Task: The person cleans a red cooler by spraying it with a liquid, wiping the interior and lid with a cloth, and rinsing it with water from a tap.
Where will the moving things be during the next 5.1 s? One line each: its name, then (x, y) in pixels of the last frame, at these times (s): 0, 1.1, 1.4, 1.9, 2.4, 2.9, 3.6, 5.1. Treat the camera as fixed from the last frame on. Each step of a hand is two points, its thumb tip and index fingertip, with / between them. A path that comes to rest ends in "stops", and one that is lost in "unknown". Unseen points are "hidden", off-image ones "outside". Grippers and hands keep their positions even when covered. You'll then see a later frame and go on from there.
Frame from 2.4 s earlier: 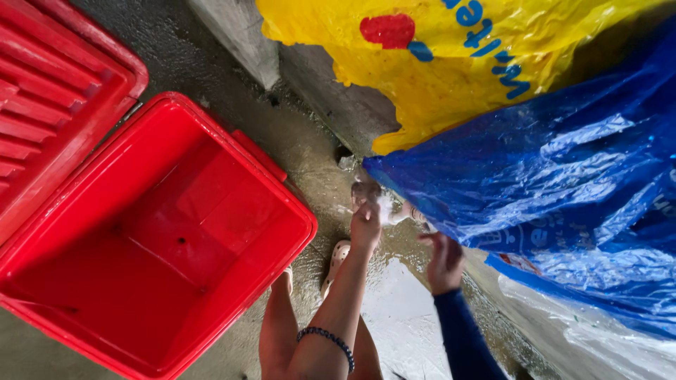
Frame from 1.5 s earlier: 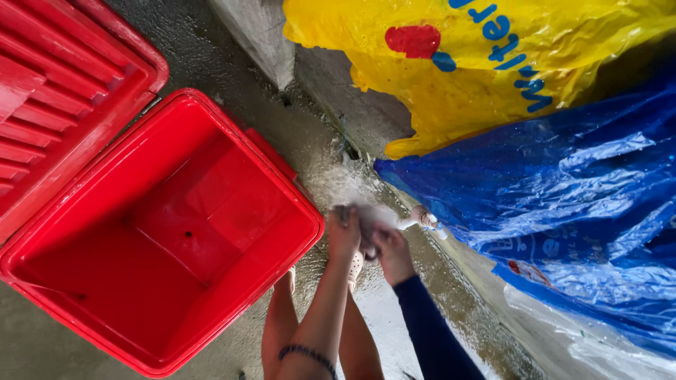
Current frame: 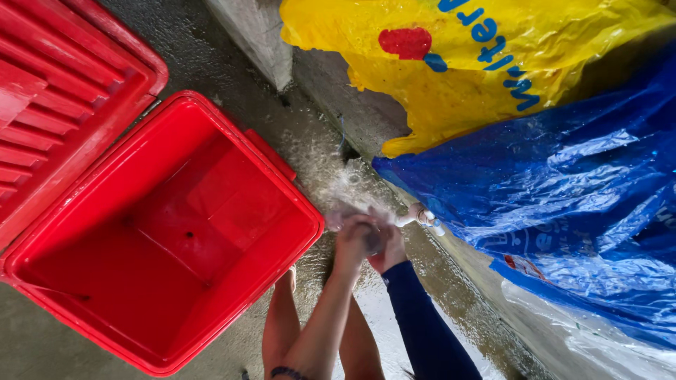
gray cloth: (367, 232) (387, 227) (365, 200) (353, 233) (356, 320) (370, 313) (392, 335) (310, 310)
white plastic tap handle: (433, 223) (433, 223) (433, 223) (439, 217) (434, 197) stops
left hand: (364, 226)/(371, 221) (386, 207)/(391, 209) (388, 220)/(389, 208) (381, 248)/(383, 234) (340, 342)/(340, 338) (361, 269)/(369, 275) (352, 310)/(380, 317) (289, 316)/(277, 293)
right hand: (388, 222)/(370, 216) (396, 215)/(390, 211) (435, 247)/(439, 237) (438, 214)/(444, 215) (362, 332)/(351, 307) (385, 356)/(377, 348) (384, 348)/(389, 316) (333, 321)/(334, 302)

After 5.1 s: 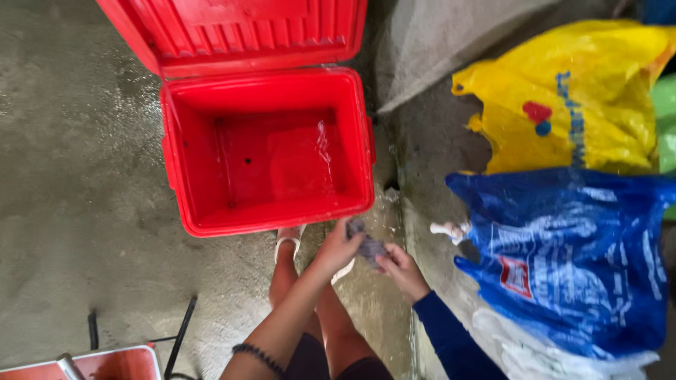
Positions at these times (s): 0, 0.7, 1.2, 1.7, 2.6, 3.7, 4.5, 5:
gray cloth: (367, 244) (233, 210) (201, 241) (222, 283) (302, 312) (146, 364) outside outside
red cooler box: (268, 151) (268, 151) (256, 154) (264, 172) (296, 184) (284, 205) stops
large metal scoop: hidden hidden hidden hidden hidden (94, 327) (105, 325) (242, 295)
small metal scoop: hidden hidden hidden hidden hidden (99, 352) (33, 378) (22, 365)
left hand: (363, 233)/(353, 219) (230, 217)/(227, 216) (192, 211)/(169, 222) (232, 255)/(225, 251) (306, 278)/(298, 282) outside/(133, 371) (93, 346)/(54, 362) (85, 343)/(78, 341)
right hand: (375, 260)/(376, 253) (349, 226)/(354, 226) (293, 227)/(290, 207) (324, 230)/(318, 217) (440, 200)/(436, 204) (317, 293)/(330, 290) (119, 324)/(105, 299) (265, 321)/(267, 315)

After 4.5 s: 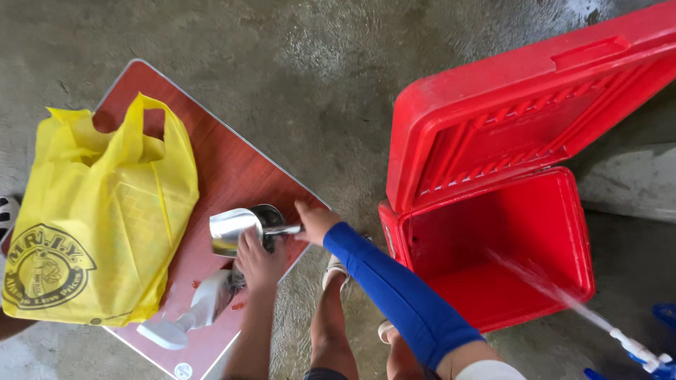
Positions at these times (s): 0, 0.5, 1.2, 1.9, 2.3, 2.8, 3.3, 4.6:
large metal scoop: (269, 222) (407, 296) (536, 297) (539, 311) (521, 284) (530, 216) (550, 305) (605, 129)
small metal scoop: (236, 231) (229, 212) (221, 205) (214, 198) stops
left hand: (278, 239)/(246, 228) (268, 229)/(260, 223) (424, 270)/(419, 261) (430, 265)/(424, 259) (430, 177)/(422, 175) (516, 95)/(519, 69) (459, 131)/(456, 111) (519, 123)/(512, 108)
right hand: (298, 235)/(300, 205) (439, 345)/(432, 336) (516, 307)/(510, 320) (519, 318)/(515, 324) (506, 302)/(509, 309) (514, 257)/(508, 256) (524, 311)/(521, 323) (583, 183)/(585, 183)

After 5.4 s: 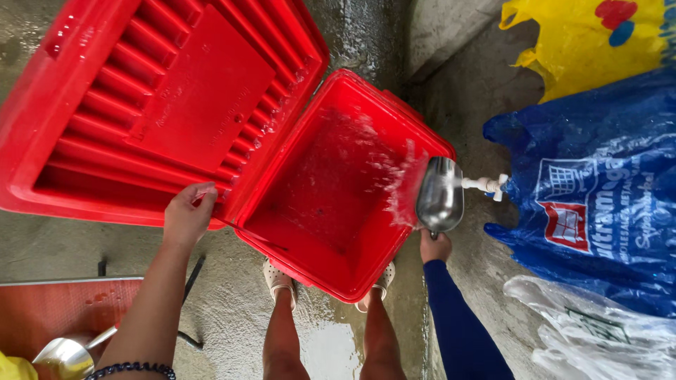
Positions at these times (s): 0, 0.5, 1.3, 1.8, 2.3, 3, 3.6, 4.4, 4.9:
red cooler lid: (169, 106) (169, 106) (169, 106) (169, 106) (169, 106) (163, 117) (191, 145) (171, 129) (155, 110)
large metal scoop: (440, 195) (441, 189) (290, 189) (383, 201) (434, 198) (438, 196) (419, 191) (434, 199) (436, 196)
left hand: (212, 192)/(209, 186) (206, 202)/(204, 196) (153, 189)/(151, 181) (59, 223)/(60, 215) (62, 209)/outside (33, 210)/outside (117, 294)/(40, 275) (70, 269)/(1, 241) (49, 227)/(32, 215)
right hand: (422, 223)/(429, 234) (423, 216)/(428, 222) (321, 218)/(324, 211) (378, 235)/(384, 247) (417, 224)/(418, 234) (421, 223)/(425, 229) (413, 223)/(419, 225) (419, 229)/(420, 239) (415, 222)/(414, 235)

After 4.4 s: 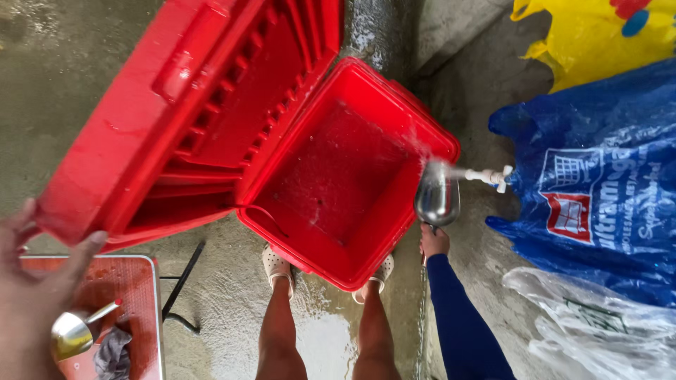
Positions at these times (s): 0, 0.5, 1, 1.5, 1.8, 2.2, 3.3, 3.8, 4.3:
red cooler lid: (195, 111) (170, 93) (180, 92) (182, 100) (186, 109) (196, 123) (170, 77) (194, 83) (202, 105)
large metal scoop: (437, 193) (440, 190) (398, 126) (411, 171) (436, 190) (440, 185) (342, 20) (434, 180) (435, 179)
left hand: (96, 244)/(28, 213) (64, 205)/(44, 193) (62, 198)/(59, 195) (67, 213)/(74, 217) (72, 242)/(77, 247) (79, 247)/(82, 250) (41, 175)/outside (75, 183)/(6, 156) (108, 247)/(112, 239)
right hand: (422, 221)/(422, 232) (418, 215)/(417, 227) (394, 160)/(399, 160) (400, 196)/(402, 203) (418, 215)/(419, 226) (420, 207)/(425, 213) (352, 88)/(359, 95) (416, 207)/(417, 217) (417, 205)/(421, 212)

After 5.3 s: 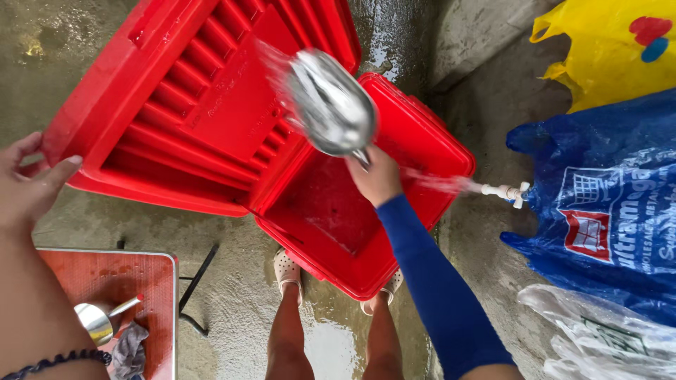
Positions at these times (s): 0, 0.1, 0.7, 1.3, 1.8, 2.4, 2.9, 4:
red cooler lid: (206, 95) (201, 96) (227, 127) (217, 124) (193, 111) (186, 103) (184, 118) (351, 193)
large metal scoop: (332, 103) (312, 103) (438, 202) (447, 194) (439, 195) (267, 173) (197, 176) (453, 289)
left hand: (75, 166)/(35, 144) (77, 169)/(32, 147) (141, 267)/(85, 253) (128, 266)/(108, 265) (72, 189)/(29, 168) (145, 217)/(76, 201) (162, 203)/(97, 208) (366, 326)/(380, 297)
right hand: (352, 158)/(360, 156) (337, 160)/(344, 155) (419, 228)/(419, 228) (422, 224)/(424, 224) (423, 227)/(425, 225) (321, 214)/(321, 198) (275, 211)/(285, 199) (453, 335)/(457, 343)

